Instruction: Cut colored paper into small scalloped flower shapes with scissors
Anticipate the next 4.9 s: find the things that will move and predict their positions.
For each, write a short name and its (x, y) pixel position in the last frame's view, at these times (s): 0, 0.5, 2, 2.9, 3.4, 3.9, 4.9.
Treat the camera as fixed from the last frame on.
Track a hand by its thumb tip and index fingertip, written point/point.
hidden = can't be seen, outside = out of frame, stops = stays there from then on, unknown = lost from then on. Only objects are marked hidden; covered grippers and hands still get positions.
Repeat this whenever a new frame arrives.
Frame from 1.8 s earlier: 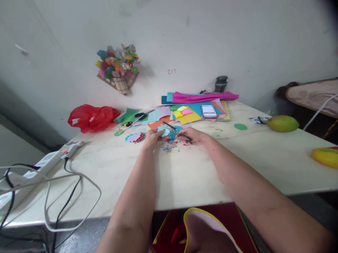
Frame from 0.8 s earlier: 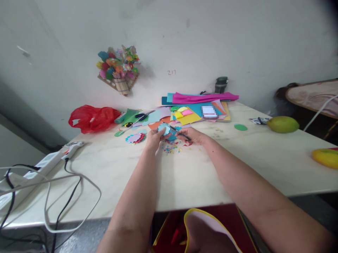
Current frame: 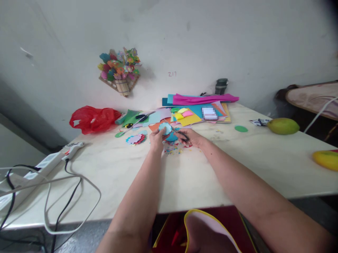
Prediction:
black-handled scissors: (177, 132) (175, 131) (170, 136) (171, 137) (172, 135) (173, 133) (182, 127)
right hand: (174, 135)/(177, 137) (173, 133)/(175, 137) (169, 129)/(168, 137) (167, 130)/(168, 136) (166, 133)/(168, 136) (165, 134)/(169, 135) (175, 129)/(179, 127)

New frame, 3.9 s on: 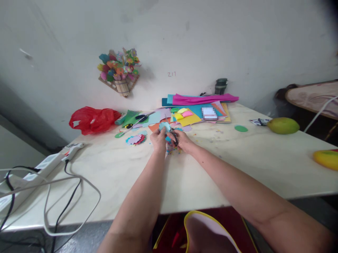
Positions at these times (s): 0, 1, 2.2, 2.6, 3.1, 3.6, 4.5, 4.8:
black-handled scissors: (173, 134) (182, 127) (180, 127) (181, 127) (177, 130) stops
light blue paper flower: (165, 128) (168, 132) (172, 134) (171, 132) (164, 129) (163, 129) stops
left hand: (165, 127)/(164, 132) (171, 130)/(169, 132) (175, 135)/(174, 136) (173, 134)/(171, 134) (166, 130)/(164, 130) (165, 130)/(163, 129) (166, 130)/(165, 129) (163, 130)/(161, 130)
right hand: (165, 134)/(168, 136) (175, 129)/(179, 127) (176, 133)/(178, 127) (175, 131)/(178, 127) (172, 132)/(175, 135) (171, 138)/(176, 139) (170, 139)/(176, 140) (171, 137)/(176, 138)

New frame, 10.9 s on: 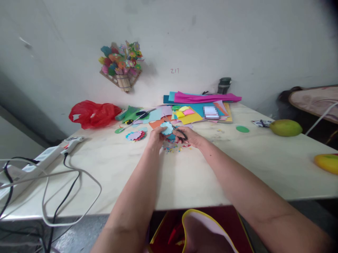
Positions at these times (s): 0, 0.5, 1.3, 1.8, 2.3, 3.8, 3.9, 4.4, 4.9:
light blue paper flower: (167, 128) (168, 128) (168, 128) (168, 129) (167, 129) (167, 128) (167, 128) (168, 130) (172, 134)
left hand: (166, 128)/(165, 126) (167, 128)/(165, 127) (168, 128)/(164, 130) (169, 129)/(165, 130) (167, 128)/(164, 130) (167, 128)/(163, 129) (167, 128)/(162, 130) (168, 129)/(165, 130) (172, 133)/(170, 132)
right hand: (170, 132)/(176, 136) (170, 132)/(175, 134) (169, 134)/(174, 134) (174, 131)/(177, 129) (172, 134)/(177, 136) (170, 134)/(174, 135) (170, 135)/(174, 135) (173, 131)/(176, 132) (177, 128)/(178, 124)

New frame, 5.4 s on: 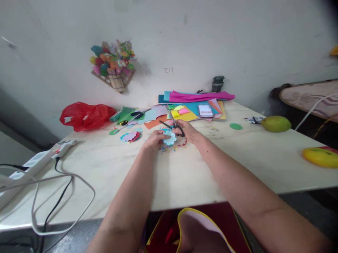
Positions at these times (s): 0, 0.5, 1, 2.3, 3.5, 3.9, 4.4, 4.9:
black-handled scissors: (175, 125) (174, 125) (171, 128) (171, 131) stops
light blue paper flower: (169, 137) (166, 128) (159, 125) stops
left hand: (171, 137)/(169, 136) (168, 133)/(167, 131) (161, 128)/(160, 127) stops
right hand: (172, 131)/(172, 126) (171, 132)/(171, 127) (166, 132)/(171, 134) (165, 135)/(171, 137) stops

